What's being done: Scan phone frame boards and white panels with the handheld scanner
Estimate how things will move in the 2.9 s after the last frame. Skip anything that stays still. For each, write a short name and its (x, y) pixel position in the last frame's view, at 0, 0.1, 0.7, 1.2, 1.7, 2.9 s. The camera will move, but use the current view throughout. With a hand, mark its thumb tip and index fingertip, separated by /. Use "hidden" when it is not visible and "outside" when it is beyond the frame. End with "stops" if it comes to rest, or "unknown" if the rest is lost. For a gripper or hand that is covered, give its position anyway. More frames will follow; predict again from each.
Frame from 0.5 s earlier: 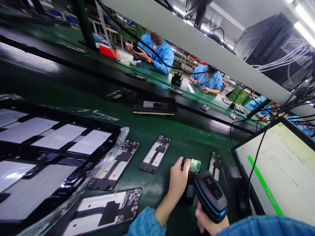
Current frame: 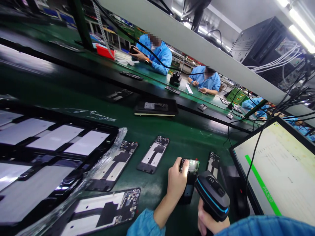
black handheld barcode scanner: hidden hidden (209, 182) (212, 182) (207, 179) (197, 170)
black and silver phone frame board: (190, 178) (190, 179) (178, 189) (177, 188) (179, 192) (180, 194)
left hand: (186, 160)/(186, 168) (186, 160)/(186, 168) (186, 164)/(184, 170) (187, 165)/(185, 171) (187, 167)/(186, 170) (190, 168)/(183, 165)

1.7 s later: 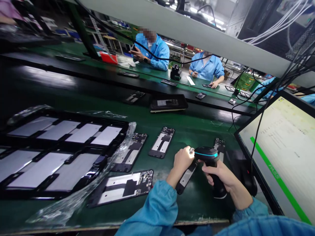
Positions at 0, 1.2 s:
black handheld barcode scanner: (209, 159) (199, 152)
right hand: (202, 168)/(202, 164) (192, 157)/(193, 158)

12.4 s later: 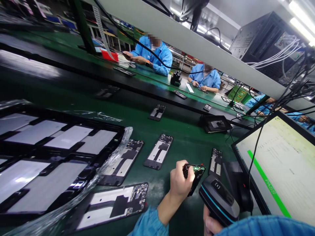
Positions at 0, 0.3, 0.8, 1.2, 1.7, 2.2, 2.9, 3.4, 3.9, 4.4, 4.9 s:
black handheld barcode scanner: (219, 199) (212, 175) (213, 173) (214, 174) (215, 174) (214, 174) (216, 175) (213, 169) (210, 169) (213, 172) (212, 173)
black and silver phone frame board: (194, 177) (183, 187) (181, 191) (180, 190) (180, 190) (180, 189) (180, 189) (185, 190) stops
left hand: (189, 166)/(188, 165) (190, 161)/(189, 162) (190, 163)/(188, 166) (190, 163)/(187, 166) (190, 163)/(187, 166) (189, 164)/(187, 166) (189, 163)/(187, 167) (195, 181)/(190, 163) stops
right hand: (203, 229)/(203, 228) (205, 183)/(201, 180) (209, 177)/(204, 177) (211, 179)/(205, 178) (212, 180)/(207, 178) (211, 180)/(206, 178) (212, 180)/(207, 178) (208, 172)/(208, 177) (206, 174)/(210, 182) (208, 176)/(212, 184) (207, 177)/(210, 185)

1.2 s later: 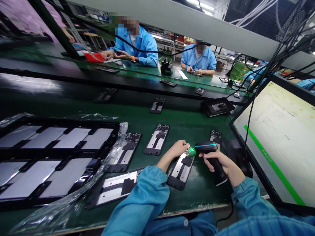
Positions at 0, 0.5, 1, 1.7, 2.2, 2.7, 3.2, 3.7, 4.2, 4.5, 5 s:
black handheld barcode scanner: (208, 151) (209, 151) (209, 151) (211, 152) (207, 147) (204, 148) (207, 150) (207, 150) (207, 152) (206, 152) (201, 149)
left hand: (188, 146)/(186, 149) (188, 146)/(185, 149) (188, 147)/(186, 149) (188, 146)/(186, 149) (195, 161)/(188, 146) stops
right hand: (205, 156)/(200, 156) (206, 156)/(202, 156) (206, 157)/(201, 156) (207, 157)/(203, 156) (202, 151)/(204, 154) (200, 152)/(205, 159) (202, 154)/(207, 161) (202, 155)/(206, 161) (201, 155)/(205, 162) (201, 156)/(205, 162) (196, 153)/(198, 155)

